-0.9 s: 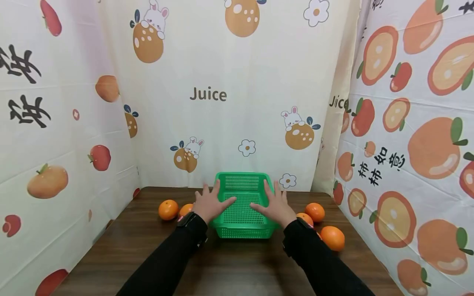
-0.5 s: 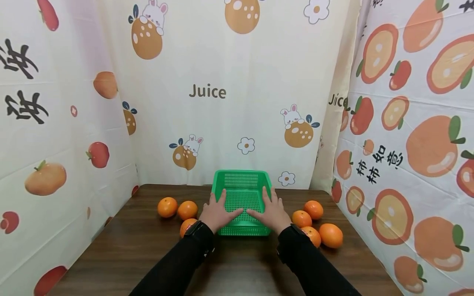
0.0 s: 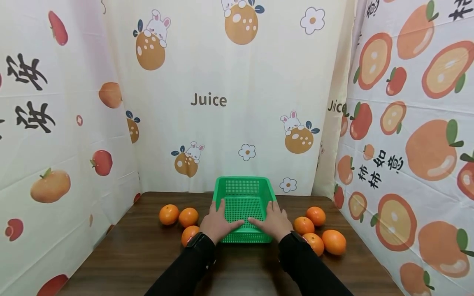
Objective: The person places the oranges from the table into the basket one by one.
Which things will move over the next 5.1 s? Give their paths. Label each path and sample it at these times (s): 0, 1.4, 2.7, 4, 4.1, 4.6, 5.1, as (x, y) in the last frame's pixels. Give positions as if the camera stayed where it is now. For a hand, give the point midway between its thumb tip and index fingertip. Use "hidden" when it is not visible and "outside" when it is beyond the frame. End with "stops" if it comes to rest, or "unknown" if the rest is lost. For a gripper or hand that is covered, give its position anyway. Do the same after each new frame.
right hand: (261, 212) (263, 214) (267, 214) (298, 229) (298, 231) (301, 246) (304, 246)

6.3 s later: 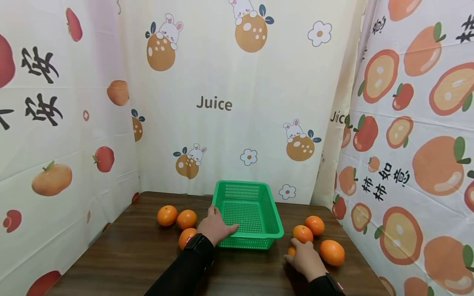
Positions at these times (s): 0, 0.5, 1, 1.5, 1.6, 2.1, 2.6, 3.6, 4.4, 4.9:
small orange: (298, 254) (298, 253) (298, 253) (298, 252) (298, 253) (297, 253) (297, 253) (297, 251) (297, 244) (297, 237)
right hand: (289, 253) (290, 253) (290, 253) (290, 253) (290, 253) (289, 253) (289, 253) (288, 251) (289, 243) (289, 236)

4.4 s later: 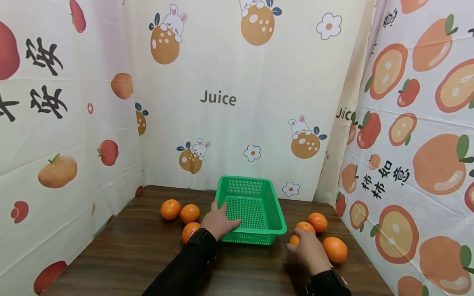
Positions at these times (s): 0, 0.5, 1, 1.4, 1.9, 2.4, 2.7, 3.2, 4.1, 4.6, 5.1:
small orange: (300, 243) (300, 235) (297, 229) (292, 227) (287, 226) (282, 225) (280, 224) (275, 222) (273, 215) (272, 215) (267, 215)
right hand: (292, 241) (292, 234) (288, 229) (283, 225) (278, 225) (274, 225) (270, 223) (265, 221) (264, 213) (262, 214) (257, 215)

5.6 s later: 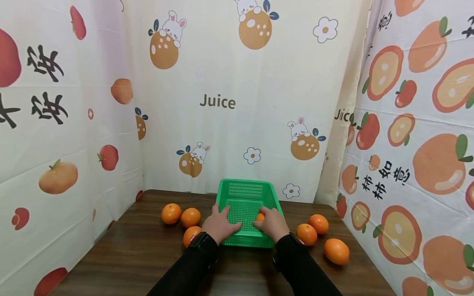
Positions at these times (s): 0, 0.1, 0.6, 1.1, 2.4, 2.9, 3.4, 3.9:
small orange: (266, 220) (266, 220) (265, 221) (265, 221) (264, 221) (262, 222) (262, 225) (261, 228)

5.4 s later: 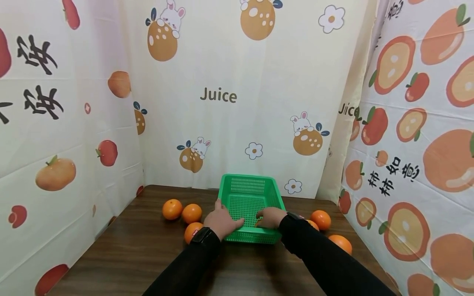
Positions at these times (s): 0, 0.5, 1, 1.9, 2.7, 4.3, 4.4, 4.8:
large orange: (339, 247) (339, 247) (339, 247) (339, 247) (339, 247) (330, 254) stops
right hand: (256, 224) (261, 219) (266, 222) (285, 227) (311, 235) (319, 249) unknown

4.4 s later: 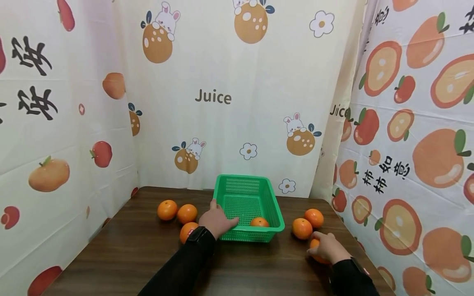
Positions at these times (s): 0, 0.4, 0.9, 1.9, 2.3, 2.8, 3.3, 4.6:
large orange: (322, 250) (320, 250) (317, 252) (313, 251) (313, 251) (313, 250) (309, 243) (302, 229)

